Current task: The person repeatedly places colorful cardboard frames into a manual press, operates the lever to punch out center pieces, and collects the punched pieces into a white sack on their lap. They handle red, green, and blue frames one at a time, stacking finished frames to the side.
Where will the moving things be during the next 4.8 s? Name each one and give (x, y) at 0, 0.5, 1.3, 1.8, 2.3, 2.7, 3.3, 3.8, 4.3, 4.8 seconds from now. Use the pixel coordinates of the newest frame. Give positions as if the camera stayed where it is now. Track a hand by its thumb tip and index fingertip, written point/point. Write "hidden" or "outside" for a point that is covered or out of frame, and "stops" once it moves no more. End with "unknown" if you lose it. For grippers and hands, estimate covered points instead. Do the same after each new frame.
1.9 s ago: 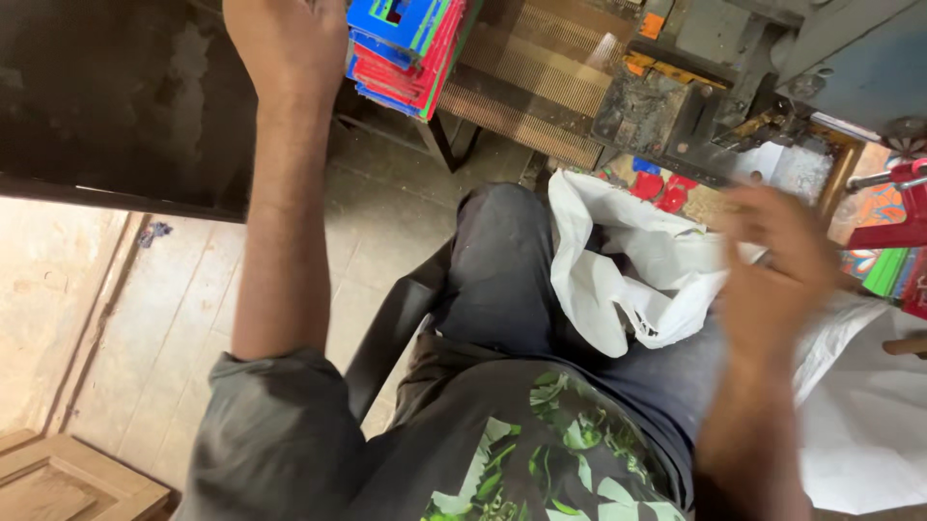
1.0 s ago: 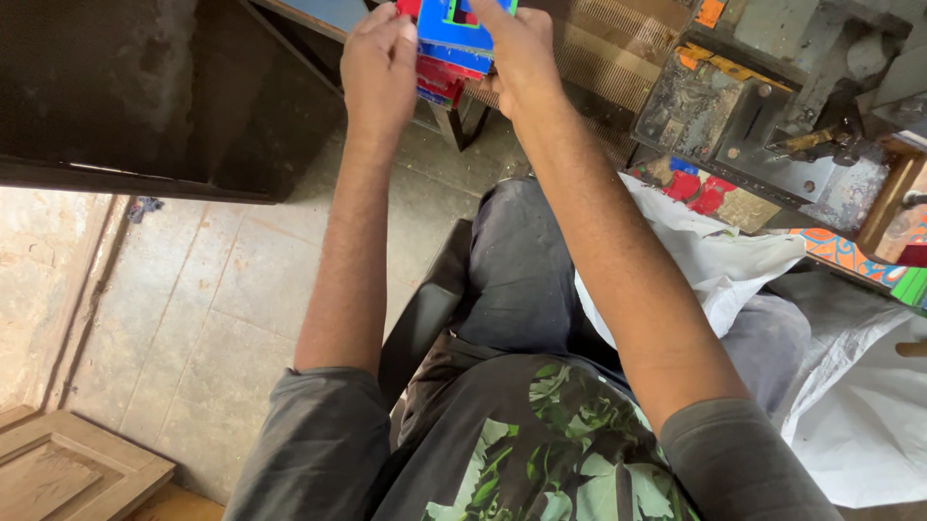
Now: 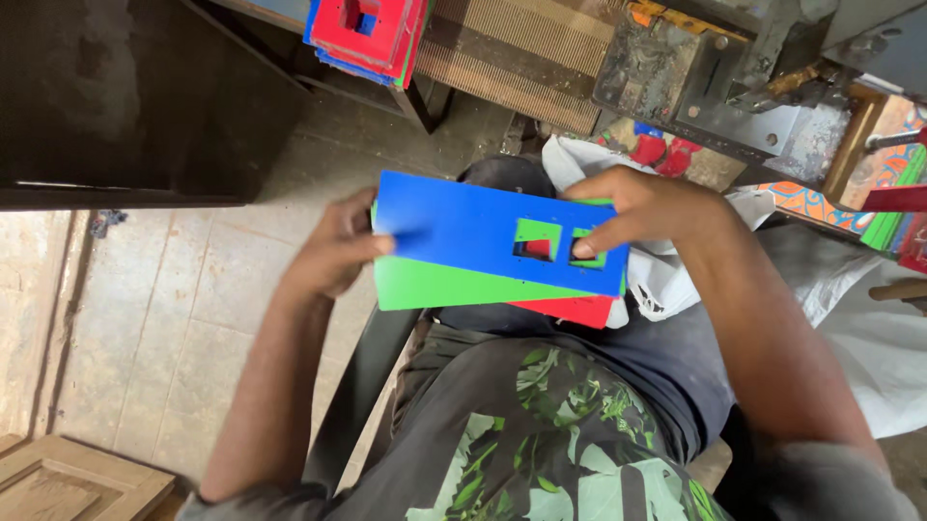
blue cardboard frame: (500, 234) (464, 82) (466, 63) (528, 79) (678, 183) (714, 149) (720, 121) (716, 123) (708, 134) (710, 128)
small stack of colored cardboard frames: (495, 260) (482, 108) (488, 82) (508, 37) stops
left hand: (387, 229)/(407, 185) (425, 158)/(419, 146) (462, 98)/(464, 97) (460, 180)/(430, 162) (606, 216)/(653, 115) (631, 179)/(674, 83) (657, 158)/(677, 114) (645, 150)/(662, 121) (624, 150)/(631, 112) (630, 149)/(625, 97)
right hand: (587, 255)/(556, 225) (496, 27)/(511, 3) (502, 35)/(502, 14) (593, 102)/(589, 54) (688, 226)/(718, 166) (727, 201)/(760, 178) (762, 182)/(780, 164) (760, 188)/(776, 168) (752, 193)/(769, 173) (754, 193)/(773, 171)

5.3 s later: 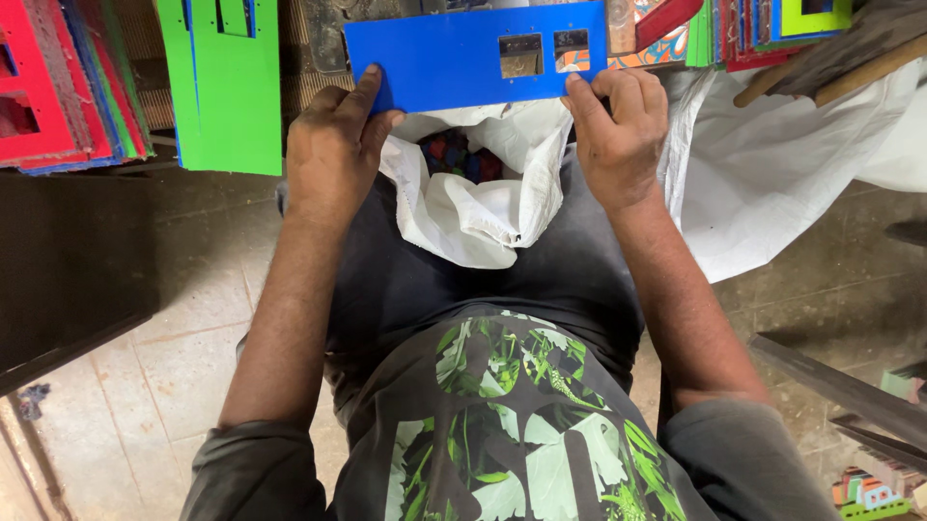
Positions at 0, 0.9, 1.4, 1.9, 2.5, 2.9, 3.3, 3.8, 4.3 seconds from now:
blue cardboard frame: (475, 58) (473, 24) (474, 17) (470, 15) outside (481, 5) (463, 16) (450, 26) (536, 184)
left hand: (404, 116)/(372, 67) (391, 62)/(371, 12) (390, 43)/outside (386, 35)/(365, 11) (394, 47)/(368, 4) (397, 41)/outside (394, 40)/(375, 14) (387, 59)/(362, 13) (449, 213)/(450, 171)
right hand: (567, 97)/(572, 76) (584, 59)/(577, 32) (587, 44)/(574, 13) (583, 39)/(572, 8) (570, 40)/(568, 14) (567, 41)/(547, 12) (562, 35)/(542, 9) (556, 51)/(534, 30) (600, 245)/(614, 216)

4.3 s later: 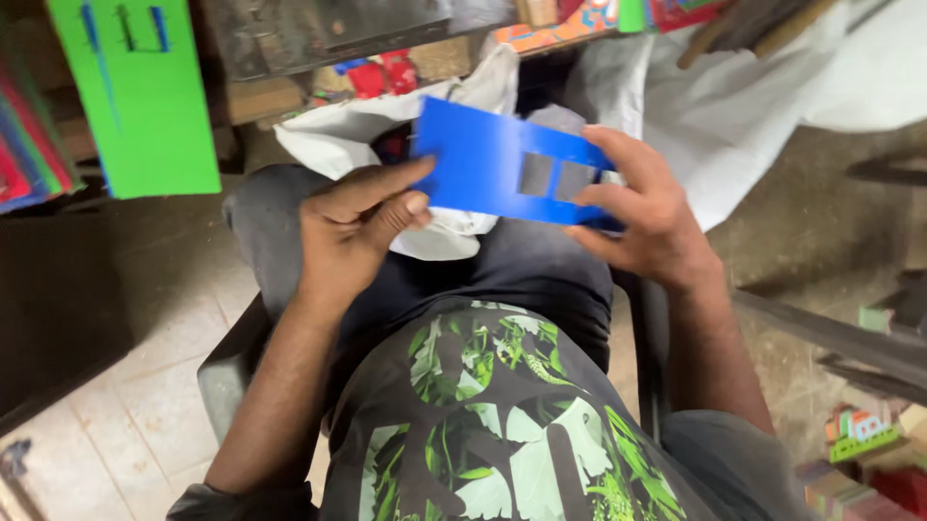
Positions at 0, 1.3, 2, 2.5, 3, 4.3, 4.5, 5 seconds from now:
blue cardboard frame: (510, 166) hidden outside stops
green cardboard frame: (152, 87) (190, 34) (217, 131) (417, 106) (441, 14) outside (418, 1) outside
left hand: (423, 202)/(420, 159) (254, 162)/(165, 107) (235, 235)/(167, 175) (338, 199)/(336, 132) (379, 91)/(375, 49) (365, 27)/outside (329, 8)/outside (323, 0)/outside

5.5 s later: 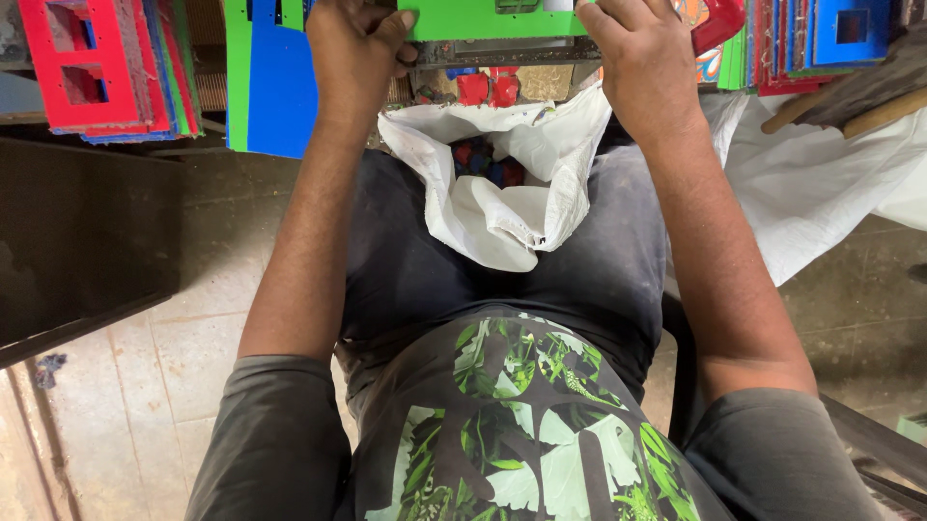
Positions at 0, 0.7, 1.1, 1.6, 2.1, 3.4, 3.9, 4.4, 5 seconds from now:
green cardboard frame: (485, 17) (598, 177) (831, 120) (789, 59) hidden (853, 31) stops
blue cardboard frame: (282, 81) (282, 81) (282, 81) (281, 42) (285, 40) (507, 64) (522, 23) (532, 24) (513, 25)
left hand: (407, 13)/(396, 0) (441, 196)/(440, 153) (335, 137)/(289, 78) (306, 155)/(237, 89) (298, 140)/(237, 74) (435, 115)/(437, 79) (435, 50)/(438, 16) (431, 42)/(429, 17) (422, 45)/(419, 24)
right hand: (610, 36)/(590, 13) (607, 226)/(636, 162) (760, 185)/(834, 148) (754, 66)/(793, 54) (794, 34)/(816, 45) (585, 109)/(583, 78) (607, 36)/(613, 39) (553, 145)/(559, 118) (543, 182)/(551, 156)

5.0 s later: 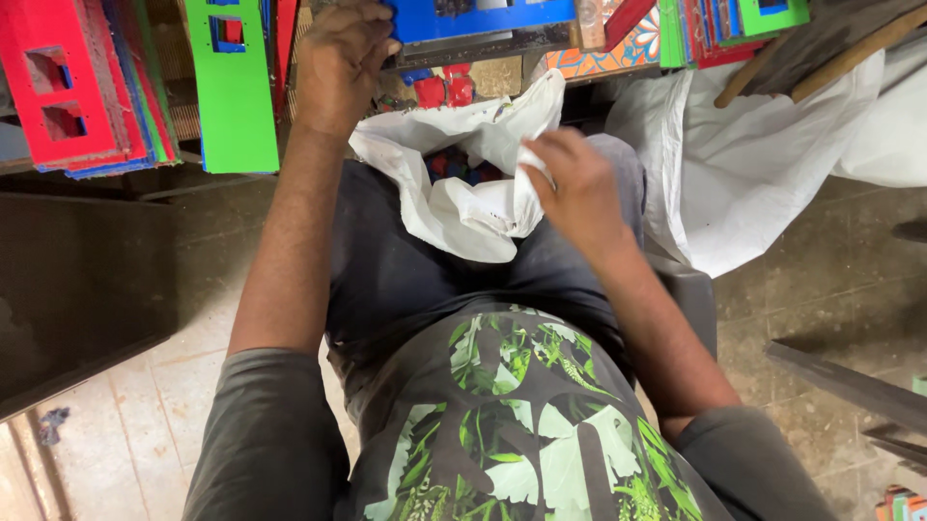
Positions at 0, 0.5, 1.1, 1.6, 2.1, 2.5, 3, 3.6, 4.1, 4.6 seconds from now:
blue cardboard frame: (478, 17) outside (433, 5) (450, 75) (758, 54) (738, 7) outside outside stops
green cardboard frame: (233, 84) (233, 84) (233, 84) (233, 84) (233, 84) (245, 28) (255, 22) (289, 120) (502, 42) (479, 6)
left hand: (393, 46)/(388, 26) (374, 55)/(367, 37) (385, 40)/(360, 5) (389, 120)/(358, 79) (264, 135)/(212, 93) (280, 156)/(218, 110) (274, 149)/(225, 122) (275, 230)/(217, 182) (406, 136)/(406, 82) (399, 96)/(400, 58)
right hand: (523, 168)/(528, 142) (520, 33)/outside (536, 18)/(514, 2) (546, 117)/(509, 91) (752, 164)/(772, 133) (714, 41)/(725, 29) (726, 8)/(735, 12) (723, 45)/(731, 32) (534, 110)/(517, 77) (532, 78)/(520, 47)

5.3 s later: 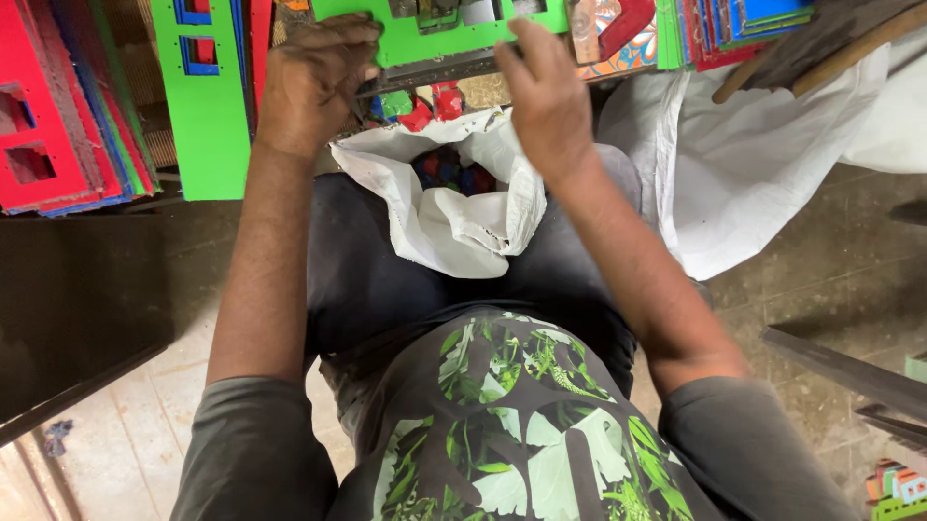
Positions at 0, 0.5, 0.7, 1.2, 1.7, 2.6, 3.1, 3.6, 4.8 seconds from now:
green cardboard frame: (442, 32) (465, 35) (462, 32) (461, 26) (434, 29) (461, 209) (655, 58) (667, 15) (648, 48)
green cardboard frame: (206, 95) (206, 95) (206, 95) (206, 95) (206, 95) (206, 95) (189, 91) (198, 78) (465, 78)
left hand: (368, 69)/(372, 45) (365, 70)/(367, 47) (364, 68)/(364, 46) (365, 68)/(364, 41) (376, 68)/(364, 36) (385, 209)/(374, 191) (232, 181)/(171, 153) (249, 170)/(184, 147) (388, 144)/(385, 75)
right hand: (508, 69)/(499, 41) (484, 171)/(472, 152) (481, 183)/(471, 163) (479, 174)/(472, 154) (539, 49)/(516, 10) (551, 254)/(544, 226) (640, 123)/(677, 90) (627, 39)/(642, 36) (531, 112)/(517, 85)

